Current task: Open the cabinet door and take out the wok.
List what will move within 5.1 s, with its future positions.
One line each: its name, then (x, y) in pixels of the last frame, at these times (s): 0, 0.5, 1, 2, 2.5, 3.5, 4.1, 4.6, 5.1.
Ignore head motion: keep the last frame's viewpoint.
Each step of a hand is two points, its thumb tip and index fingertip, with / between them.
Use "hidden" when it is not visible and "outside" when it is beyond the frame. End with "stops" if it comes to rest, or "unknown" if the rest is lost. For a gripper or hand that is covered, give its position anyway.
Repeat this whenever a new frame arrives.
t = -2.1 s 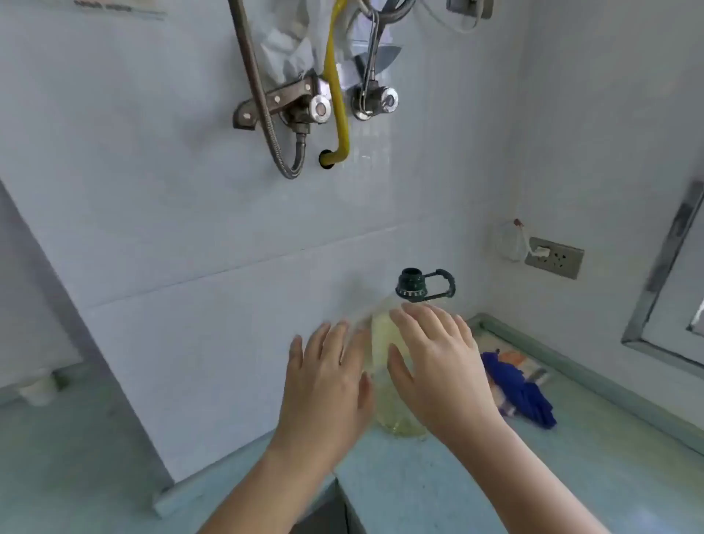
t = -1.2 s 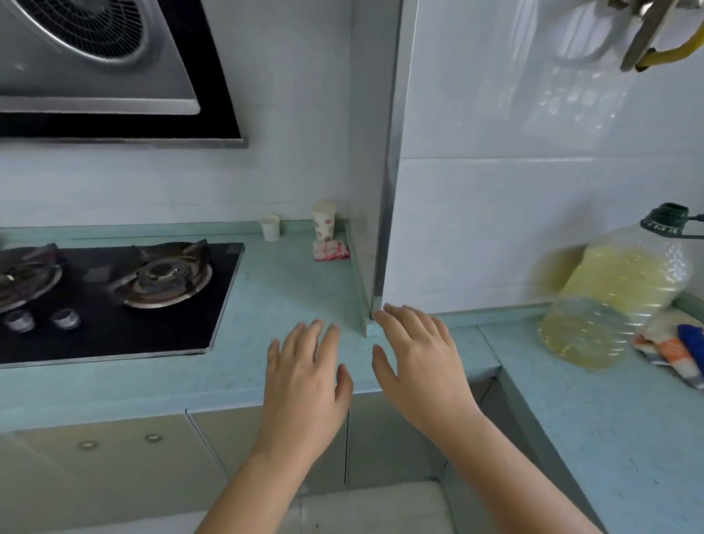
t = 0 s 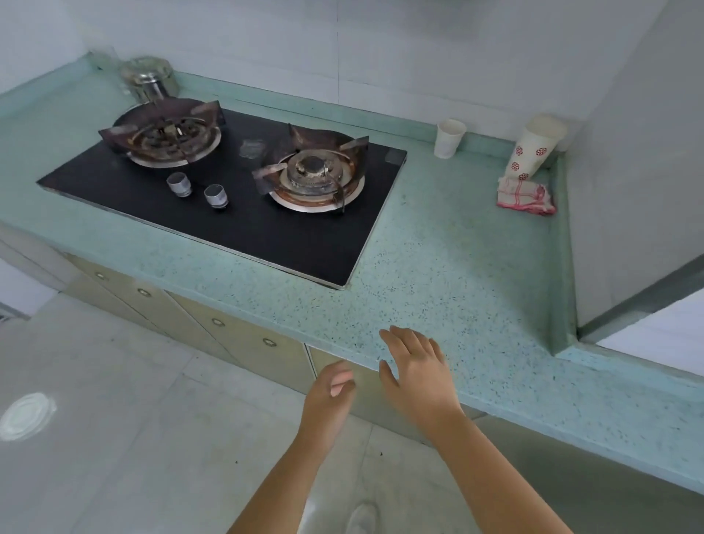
cabinet door with silver frame: (368, 399) (368, 399) (379, 402) (384, 431) (376, 449) (282, 454) (263, 468) (260, 469) (292, 392)
left hand: (351, 382)/(355, 364) (362, 371)/(356, 361) (364, 359)/(363, 355) (370, 370)/(352, 377) (359, 390)/(347, 393) (280, 401)/(276, 383) (274, 398)/(270, 381) (279, 399)/(265, 374) (328, 424)/(325, 398)
right hand: (384, 363)/(384, 340) (367, 356)/(369, 337) (364, 352)/(369, 333) (365, 354)/(369, 333) (365, 353)/(369, 333) (367, 353)/(370, 336) (366, 353)/(370, 338) (365, 358)/(369, 339) (359, 426)/(358, 404)

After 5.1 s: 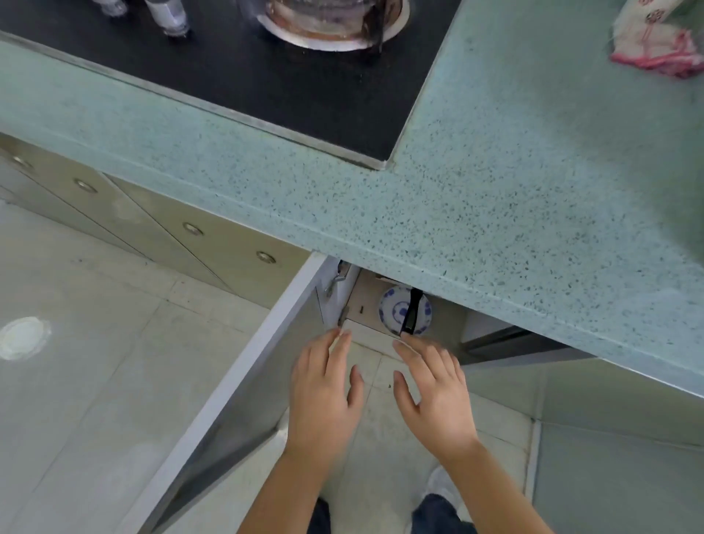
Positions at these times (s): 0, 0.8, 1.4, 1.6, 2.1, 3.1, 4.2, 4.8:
black wok with long handle: (414, 303) (414, 303) (414, 303) (429, 310) (431, 313) (434, 309) (432, 334) (424, 332)
left hand: (355, 367)/(350, 331) (384, 313)/(381, 298) (406, 305)/(402, 294) (412, 313)/(412, 309) (420, 321)/(420, 319) (417, 325)/(418, 324) (417, 332)/(419, 333) (416, 345)/(417, 346)
right hand: (398, 369)/(397, 341) (401, 307)/(402, 296) (413, 298)/(421, 290) (412, 300)/(417, 300) (403, 301)/(402, 308) (405, 301)/(408, 311) (406, 304)/(409, 313) (402, 314)/(406, 325)

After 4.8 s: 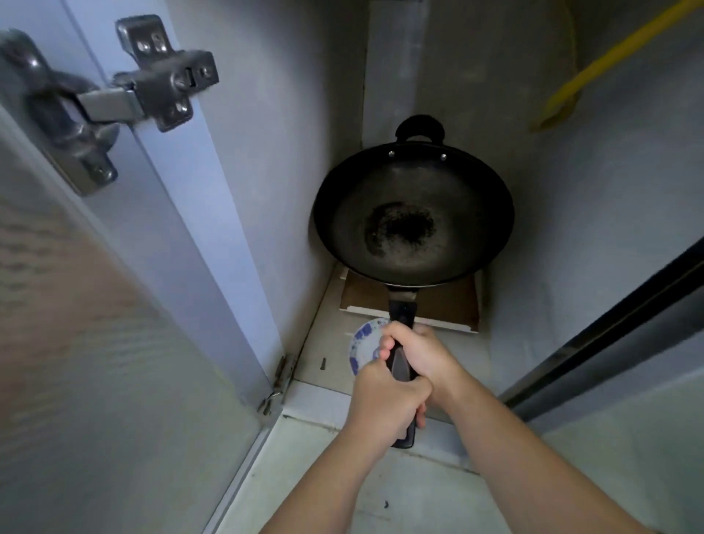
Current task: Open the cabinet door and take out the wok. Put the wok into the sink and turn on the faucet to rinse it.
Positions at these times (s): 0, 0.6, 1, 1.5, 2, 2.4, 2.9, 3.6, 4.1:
black wok with long handle: (412, 216) (419, 211) (428, 227) (395, 527) hidden hidden hidden hidden hidden
left hand: (415, 388)/(417, 389) outside unknown
right hand: (378, 327)/(386, 344) (359, 417)/(374, 439) outside unknown

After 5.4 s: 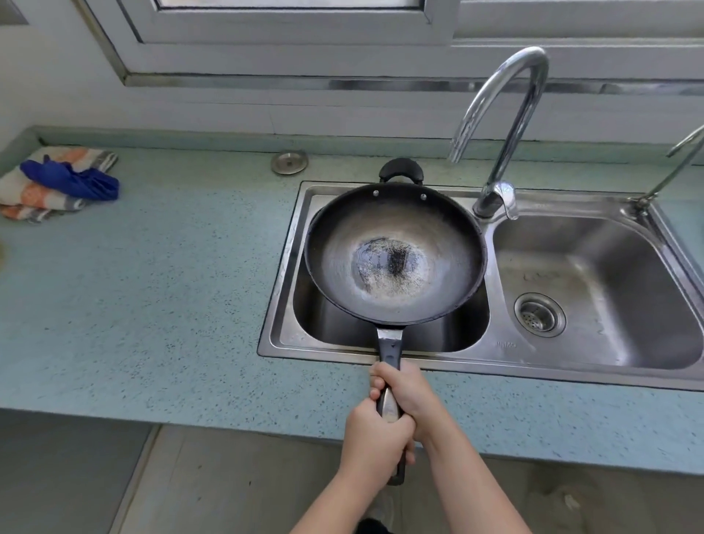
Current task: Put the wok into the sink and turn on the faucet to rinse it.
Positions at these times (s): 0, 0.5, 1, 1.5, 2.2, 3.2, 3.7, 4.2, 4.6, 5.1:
left hand: (402, 423)/(403, 424) (404, 425)/(403, 431) (405, 415)/(394, 411) (390, 423)/(379, 389) (421, 375)/(419, 343) (485, 291)/(476, 279) (488, 300)/(480, 284) (488, 298)/(479, 285) (446, 312)/(432, 300) (398, 382)/(377, 358)
right hand: (368, 373)/(376, 376) (368, 379)/(376, 385) (363, 379)/(360, 390) (382, 397)/(389, 382) (474, 350)/(483, 327) (503, 221)/(507, 219) (508, 218)/(509, 217) (509, 213)/(511, 210) (489, 260)/(488, 254) (429, 347)/(430, 340)

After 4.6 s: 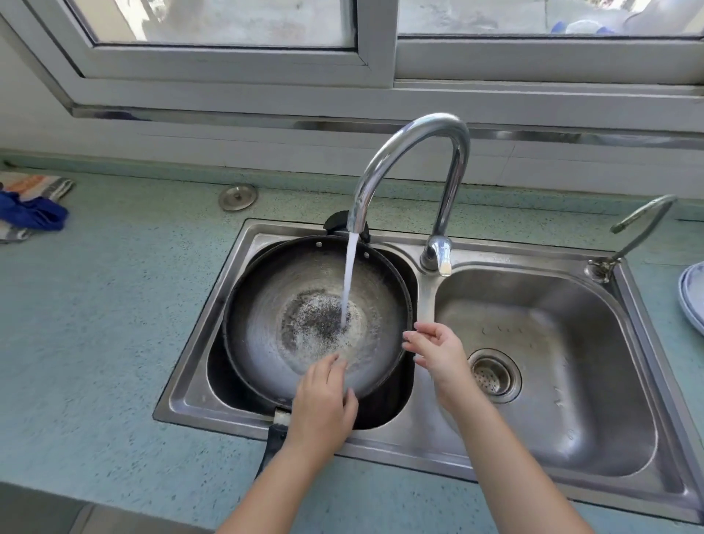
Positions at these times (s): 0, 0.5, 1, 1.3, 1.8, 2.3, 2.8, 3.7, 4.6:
black wok with long handle: (317, 322) (317, 322) (309, 323) (307, 325) (312, 324) (316, 320) (315, 323) (308, 327) (306, 335)
left hand: (349, 391)/(345, 370) (274, 476)/(267, 439) (271, 533)/(254, 516) (263, 510)/(254, 511) (265, 529)/(264, 511) (265, 528)/(269, 501) (277, 532)/(277, 501) (283, 524)/(279, 513) (267, 531)/(260, 521)
right hand: (407, 333)/(411, 323) (317, 436)/(325, 424) (260, 489)/(273, 476) (252, 486)/(252, 487) (245, 488)/(259, 479) (241, 485)/(259, 477) (250, 488)/(265, 482) (262, 500)/(260, 491) (246, 502)/(257, 489)

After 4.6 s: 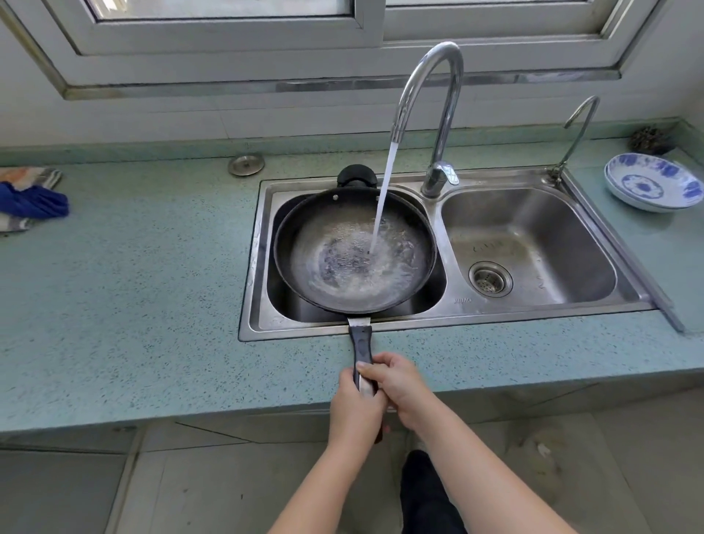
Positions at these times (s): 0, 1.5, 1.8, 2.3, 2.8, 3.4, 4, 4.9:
black wok with long handle: (354, 252) (365, 233) (366, 234) (364, 229) (343, 231) (352, 223) (357, 213) (354, 215)
left hand: (381, 376)/(371, 376) (371, 390)/(366, 375) (376, 387)/(373, 379) (369, 380)/(374, 374) (381, 381)/(385, 372) (392, 371)/(392, 368) (383, 347)/(383, 350) (379, 360)/(373, 354)
right hand: (355, 366)/(357, 361) (358, 334)/(345, 338) (360, 334)/(351, 341) (356, 337)/(353, 343) (356, 336)/(363, 336) (366, 326)/(376, 326) (352, 307)/(371, 310) (345, 308)/(367, 309)

